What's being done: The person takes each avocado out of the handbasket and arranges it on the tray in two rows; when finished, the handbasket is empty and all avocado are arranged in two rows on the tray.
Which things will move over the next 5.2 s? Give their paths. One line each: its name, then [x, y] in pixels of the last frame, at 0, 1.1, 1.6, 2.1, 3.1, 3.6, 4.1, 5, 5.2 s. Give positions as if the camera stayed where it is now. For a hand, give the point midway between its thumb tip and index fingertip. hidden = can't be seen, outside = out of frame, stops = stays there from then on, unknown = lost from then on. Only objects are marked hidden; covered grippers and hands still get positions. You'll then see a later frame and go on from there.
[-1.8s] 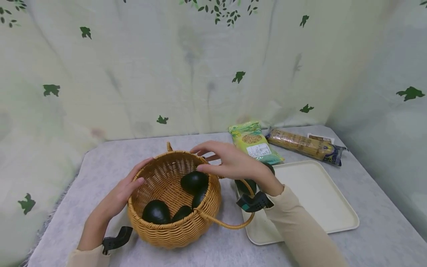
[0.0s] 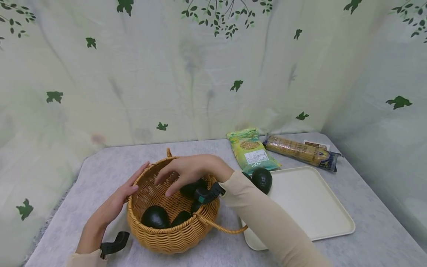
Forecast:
dark green avocado: [155, 217] [155, 217] [157, 219] [159, 219] [160, 218] [161, 217] [159, 213] [165, 203] [167, 202]
right hand: [154, 189] [148, 208] [151, 210] [155, 211] [152, 216] [149, 213] [150, 210] [157, 197] [159, 195]

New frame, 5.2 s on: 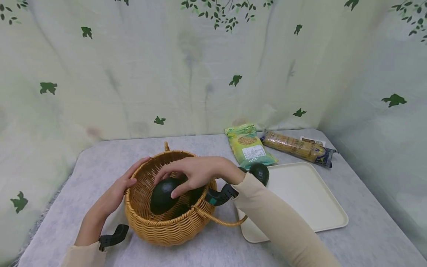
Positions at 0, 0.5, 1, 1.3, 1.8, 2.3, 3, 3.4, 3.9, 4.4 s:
dark green avocado: [165, 196] [170, 186] [177, 179] [181, 180] [186, 182] [195, 182] [216, 178] [231, 171] [250, 158] [262, 153]
right hand: [157, 189] [164, 181] [174, 174] [179, 175] [186, 175] [197, 178] [218, 175] [232, 167] [250, 155] [261, 148]

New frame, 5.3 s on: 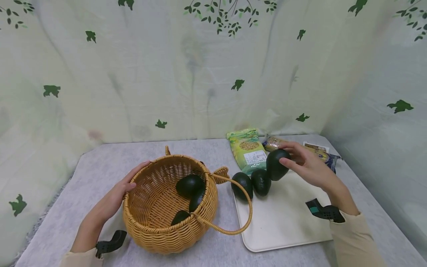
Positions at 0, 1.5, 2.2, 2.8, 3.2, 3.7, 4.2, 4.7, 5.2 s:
dark green avocado: [278, 164] [283, 183] stops
right hand: [273, 155] [272, 174] [272, 172] [273, 170] [272, 167] [267, 161] [247, 156] [216, 152] [190, 157]

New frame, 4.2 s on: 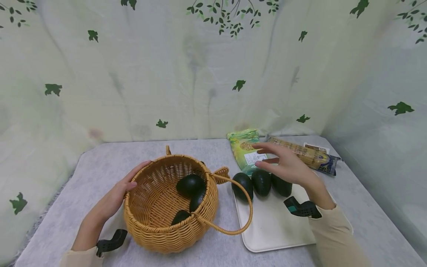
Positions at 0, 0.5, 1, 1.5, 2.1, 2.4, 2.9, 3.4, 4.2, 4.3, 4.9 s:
dark green avocado: [191, 186] [191, 186] [191, 186] [191, 186] [191, 186] [191, 186] [191, 186] [190, 192] [188, 195] [188, 195] [184, 199]
right hand: [248, 156] [218, 152] [191, 157] [172, 166] [158, 174] [155, 180] [155, 184] [154, 186] [151, 190] stops

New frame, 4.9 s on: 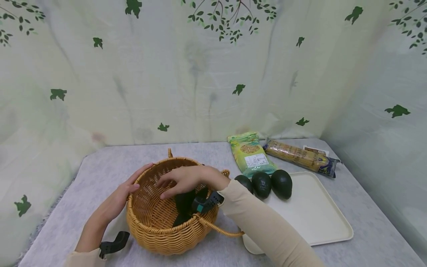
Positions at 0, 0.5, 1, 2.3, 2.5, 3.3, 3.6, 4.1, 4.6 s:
dark green avocado: [185, 200] [183, 198] [182, 200] [176, 197] [176, 196] [177, 197] [174, 197] [168, 196] [166, 194]
right hand: [153, 192] [151, 191] [153, 194] [160, 193] [161, 194] [163, 198] [159, 198] [153, 195] [152, 193]

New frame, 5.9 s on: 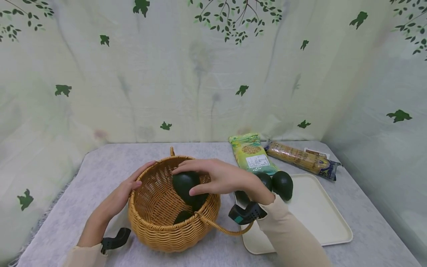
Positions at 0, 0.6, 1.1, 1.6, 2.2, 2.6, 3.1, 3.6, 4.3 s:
dark green avocado: [186, 185] [199, 182] [213, 181] [229, 185] [250, 187] [259, 191] [263, 199] [260, 209] [253, 216]
right hand: [175, 183] [189, 178] [205, 177] [222, 180] [243, 181] [252, 185] [255, 194] [251, 203] [244, 210]

